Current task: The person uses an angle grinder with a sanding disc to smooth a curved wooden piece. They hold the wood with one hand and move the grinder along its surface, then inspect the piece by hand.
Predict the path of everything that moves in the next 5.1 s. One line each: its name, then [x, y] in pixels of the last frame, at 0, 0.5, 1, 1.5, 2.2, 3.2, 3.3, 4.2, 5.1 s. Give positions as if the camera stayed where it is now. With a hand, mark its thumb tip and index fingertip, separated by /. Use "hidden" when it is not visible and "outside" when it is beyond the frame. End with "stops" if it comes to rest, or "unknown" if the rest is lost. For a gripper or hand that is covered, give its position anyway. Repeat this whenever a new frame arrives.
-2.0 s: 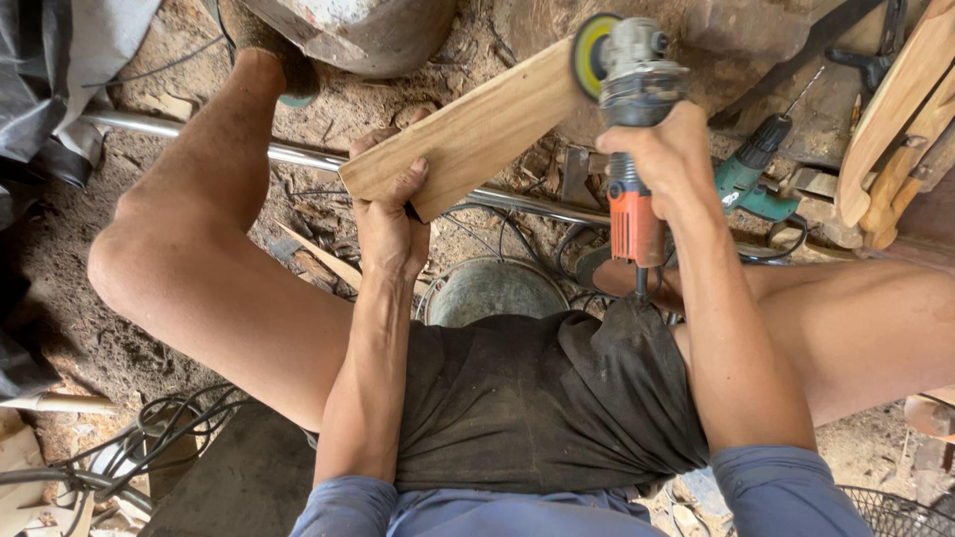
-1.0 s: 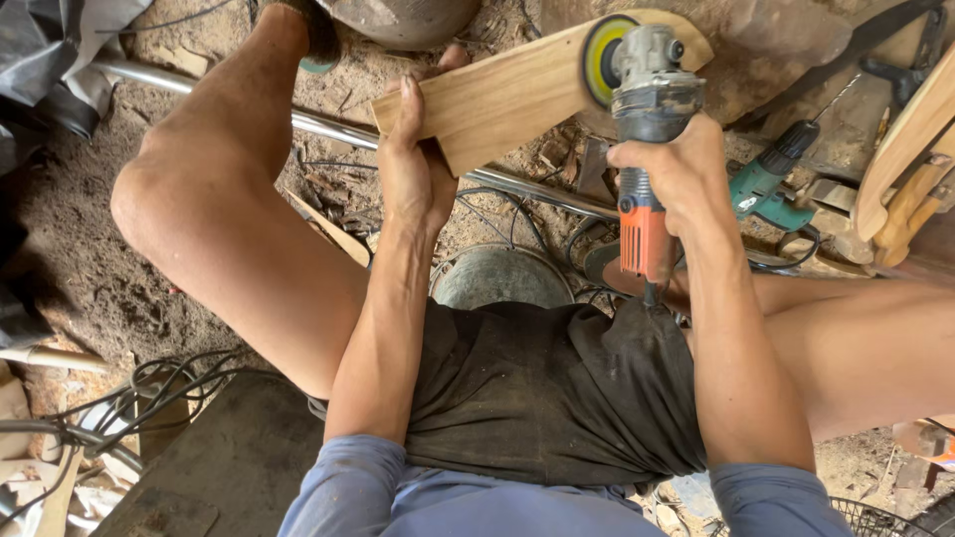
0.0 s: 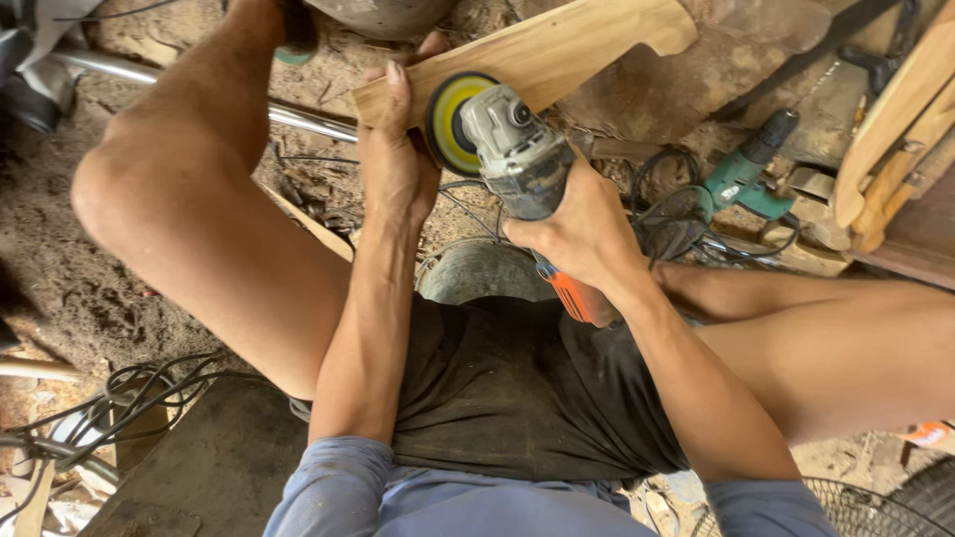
curved wooden piece: [525, 63] [518, 67] [522, 73] [530, 71] [532, 69] outside outside [543, 80] [522, 60]
orange and gray angle grinder: [534, 191] [614, 139] [600, 142] [657, 103] [607, 141] [829, 134] [852, 131] [812, 154] [560, 173]
left hand: [392, 67]/[410, 53] [399, 89]/[419, 64] [407, 89]/[420, 93] [408, 87]/[418, 86] [395, 88]/[418, 89] [661, 132]/[618, 106] [675, 117]/[651, 104] [443, 81]/[460, 80] [406, 82]/[401, 73]
right hand: [520, 228]/[536, 173] [579, 163]/[588, 127] [568, 170]/[584, 129] [618, 116]/[636, 82] [569, 161]/[597, 105] [807, 117]/[830, 104] [839, 117]/[849, 108] [799, 138]/[807, 124] [534, 198]/[559, 147]

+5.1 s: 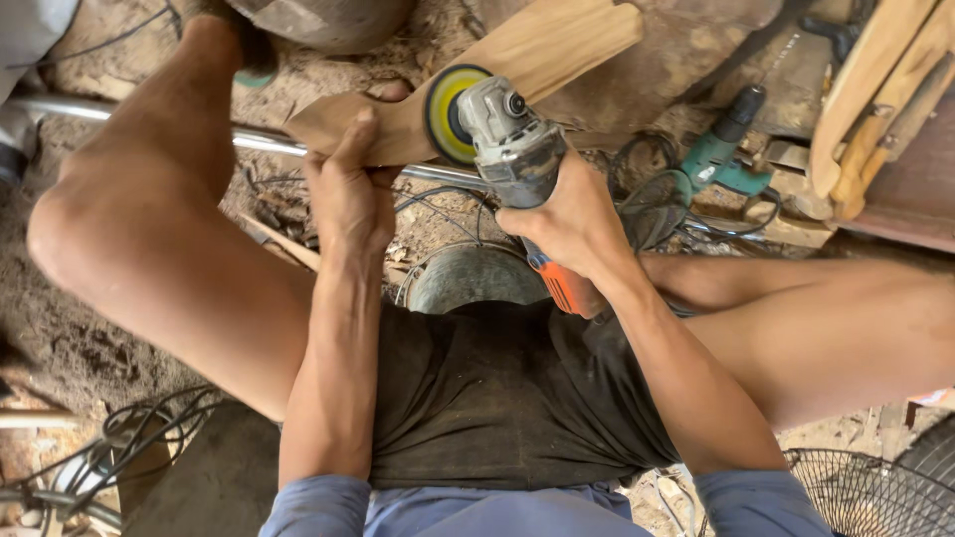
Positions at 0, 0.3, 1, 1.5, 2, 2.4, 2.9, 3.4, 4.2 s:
curved wooden piece: [480, 78] [480, 90] [473, 98] [474, 75] [475, 87] [471, 79] [477, 94] [467, 98] [478, 96]
orange and gray angle grinder: [528, 185] [611, 142] [606, 142] [527, 190] [627, 139] [539, 188] [614, 151] [571, 167] [614, 128]
left hand: [366, 109]/[361, 100] [363, 115]/[361, 104] [359, 129]/[355, 117] [356, 107]/[346, 92] [354, 111]/[342, 99] [350, 113]/[332, 98] [353, 109]/[355, 99] [357, 116]/[357, 107] [364, 122]/[360, 114]
right hand: [506, 211]/[525, 159] [579, 161]/[586, 134] [574, 165]/[582, 134] [509, 223]/[527, 175] [588, 156]/[598, 130] [522, 222]/[541, 166] [584, 169]/[592, 146] [542, 194]/[550, 162] [580, 146]/[591, 120]

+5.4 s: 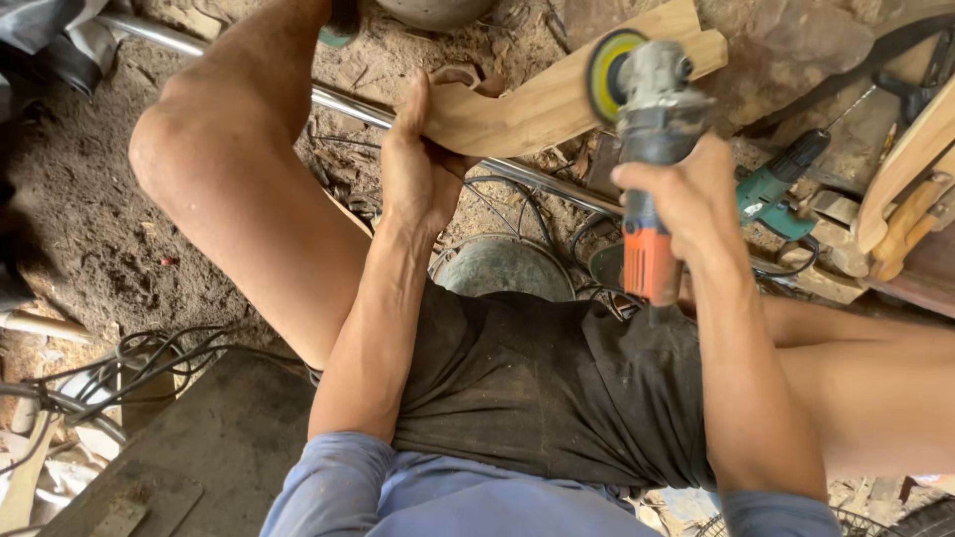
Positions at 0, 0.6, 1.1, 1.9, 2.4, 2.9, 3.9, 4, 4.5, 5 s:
curved wooden piece: [573, 95] [576, 62] [586, 57] [597, 56] [600, 53] [619, 50] [615, 45] [618, 47] [620, 43] [629, 51]
orange and gray angle grinder: [657, 161] [631, 171] [628, 193] [600, 208] [604, 212] [594, 203] [638, 198] [638, 200] [632, 202] [607, 204]
left hand: [419, 74]/[460, 73] [416, 80]/[468, 76] [428, 80]/[488, 74] [440, 92]/[524, 70] [448, 93]/[534, 74] [468, 95]/[545, 77] stops
right hand: [622, 175]/[634, 147] [590, 184]/[601, 163] [585, 204]/[597, 178] [560, 231]/[568, 191] [557, 235]/[570, 187] [556, 232]/[569, 190] [594, 214]/[604, 184] [595, 214]/[608, 182] [590, 218]/[602, 182] [563, 225]/[577, 174]

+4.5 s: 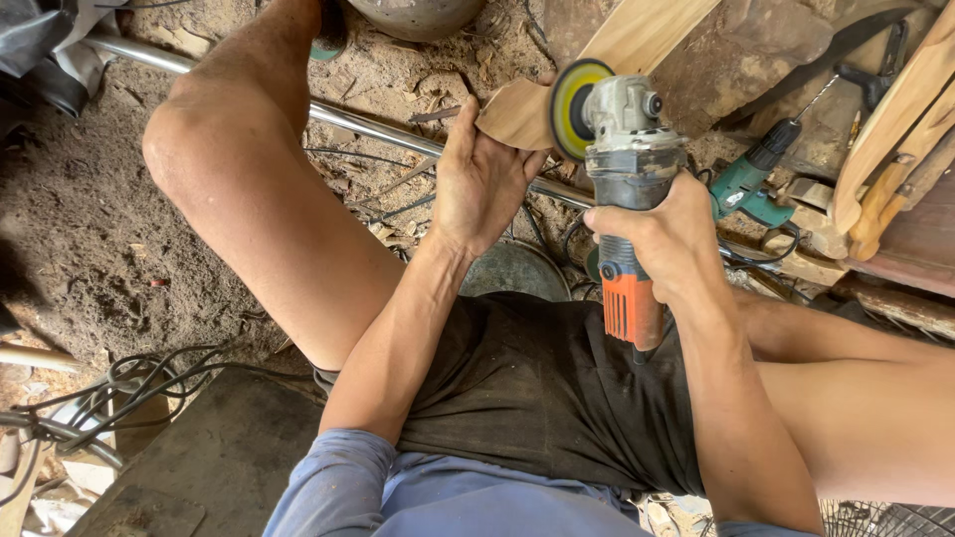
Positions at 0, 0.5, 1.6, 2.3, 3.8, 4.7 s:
curved wooden piece: [615, 51] [624, 58] [581, 62] [580, 71] [533, 97] [515, 100]
orange and gray angle grinder: [631, 201] [607, 204] [639, 185] [590, 199] [597, 179] [592, 182]
left hand: [465, 100]/[542, 77] [468, 106]/[539, 78] [468, 94]/[480, 90] [463, 99]/[472, 96] [376, 81]/[403, 100] [340, 99]/[363, 106]
right hand: [590, 218]/[601, 183] [565, 225]/[577, 175] [599, 199]/[610, 160] [569, 222]/[580, 182] [581, 201]/[596, 172] [580, 210]/[603, 167]

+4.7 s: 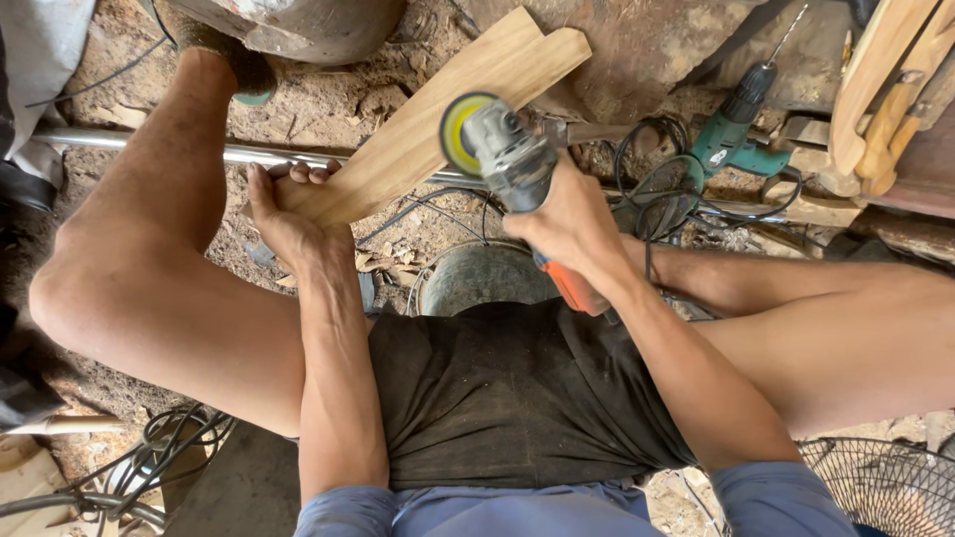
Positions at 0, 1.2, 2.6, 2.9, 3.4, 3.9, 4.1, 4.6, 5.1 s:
curved wooden piece: [430, 125] [426, 135] [423, 140] [416, 132] [418, 138] [413, 138] [419, 129] [406, 143] [408, 145]
orange and gray angle grinder: [525, 194] [612, 148] [599, 134] [509, 203] [625, 136] [524, 195] [514, 212] [516, 211] [563, 186]
right hand: [518, 227]/[534, 174] [576, 160]/[587, 136] [565, 143]/[575, 126] [496, 229]/[515, 178] [596, 144]/[608, 128] [506, 226]/[520, 181] [507, 242]/[524, 187] [497, 241]/[507, 197] [536, 209]/[545, 168]

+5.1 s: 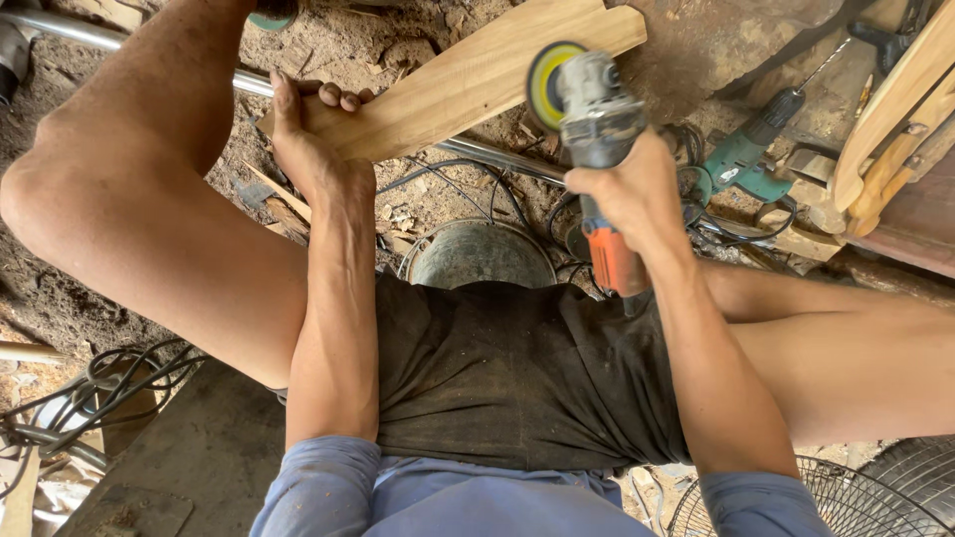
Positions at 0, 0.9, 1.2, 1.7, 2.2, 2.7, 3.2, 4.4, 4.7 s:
curved wooden piece: [451, 90] [433, 63] [445, 63] [454, 80] [445, 85] [437, 83] stops
orange and gray angle grinder: [603, 161] [647, 154] [521, 183] [636, 144] [574, 165] [657, 119] [591, 126] [661, 125] [579, 147]
left hand: [267, 81]/[302, 96] [260, 46]/[285, 50] [290, 54]/[315, 65] [292, 68]/[316, 77] [274, 82]/[307, 86] [266, 82]/[293, 90] [272, 86]/[298, 94] [270, 75]/[293, 82] [268, 78]/[290, 85]
right hand: [571, 180]/[588, 140] [610, 168]/[626, 132] [494, 223]/[497, 169] [607, 162]/[617, 133] [556, 195]/[579, 144] [621, 130]/[637, 110] [565, 152]/[583, 121] [630, 133]/[647, 121] [560, 176]/[584, 133]

